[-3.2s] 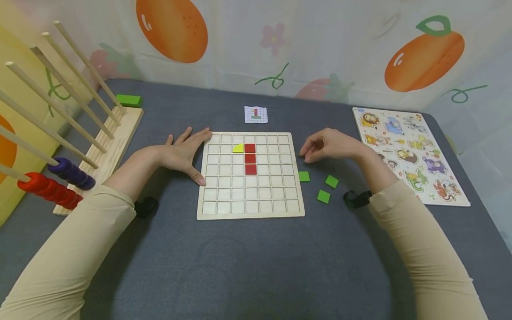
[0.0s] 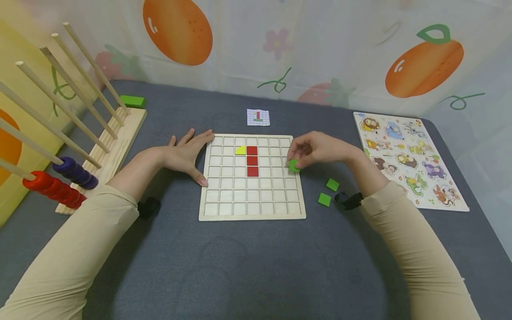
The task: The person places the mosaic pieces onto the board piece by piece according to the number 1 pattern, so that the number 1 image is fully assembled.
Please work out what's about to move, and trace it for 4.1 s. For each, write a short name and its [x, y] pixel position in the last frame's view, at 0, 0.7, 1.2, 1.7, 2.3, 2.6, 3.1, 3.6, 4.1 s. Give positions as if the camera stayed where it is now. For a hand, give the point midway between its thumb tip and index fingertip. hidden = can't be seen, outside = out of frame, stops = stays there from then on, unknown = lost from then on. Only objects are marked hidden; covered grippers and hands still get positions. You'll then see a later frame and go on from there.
green square mosaic tile: [294, 165] [273, 169] [257, 170] [245, 175] [240, 181] stops
right hand: [287, 164] [267, 166] [251, 166] [241, 170] [235, 176] [236, 178] [236, 180] [236, 180] [240, 169]

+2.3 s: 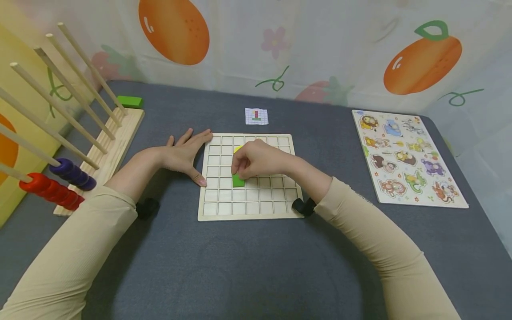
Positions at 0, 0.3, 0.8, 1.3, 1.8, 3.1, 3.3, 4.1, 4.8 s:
right hand: [234, 176] [235, 177] [235, 179] [235, 179] [239, 169] [316, 162] [322, 168] [324, 182] [326, 183]

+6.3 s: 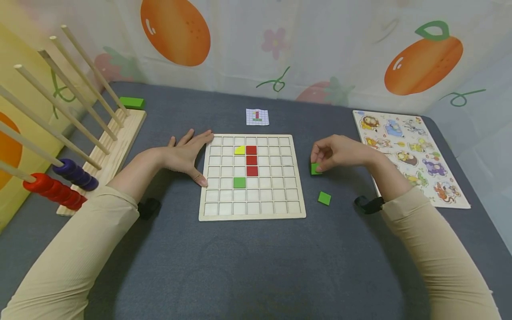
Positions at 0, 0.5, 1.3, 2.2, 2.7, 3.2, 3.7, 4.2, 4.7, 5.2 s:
green square mosaic tile: [315, 168] [301, 169] [275, 171] [258, 170] [252, 177] [253, 182] stops
right hand: [310, 167] [294, 168] [270, 171] [252, 167] [246, 172] [248, 177] [248, 178] [248, 179] [248, 178] [257, 171]

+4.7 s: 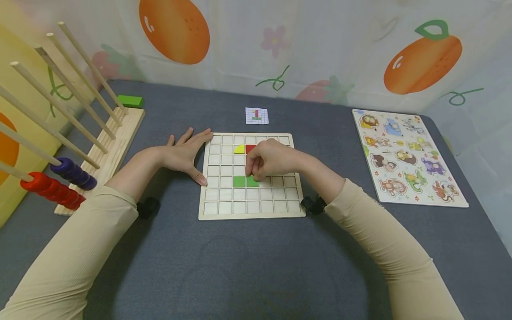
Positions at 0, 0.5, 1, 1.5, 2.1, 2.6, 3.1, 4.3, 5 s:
green square mosaic tile: [324, 196] [324, 196] [324, 196] [324, 196] [324, 196] [324, 196] [324, 197] [323, 191] [314, 179]
right hand: [248, 177] [257, 170] [274, 170] [292, 174] [312, 185] [314, 196] [316, 198] [317, 193] [306, 180]

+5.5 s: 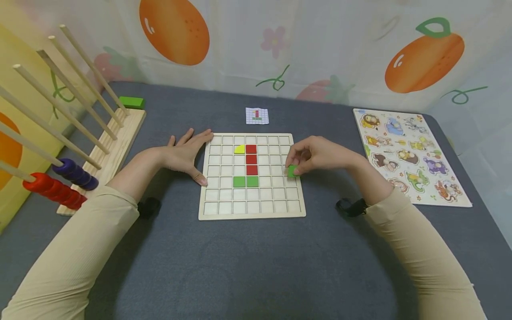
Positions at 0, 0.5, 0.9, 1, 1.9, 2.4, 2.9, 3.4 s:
green square mosaic tile: [292, 172] [275, 169] [266, 175] [265, 177] [266, 181] stops
right hand: [286, 171] [268, 167] [259, 172] [259, 173] [259, 178] stops

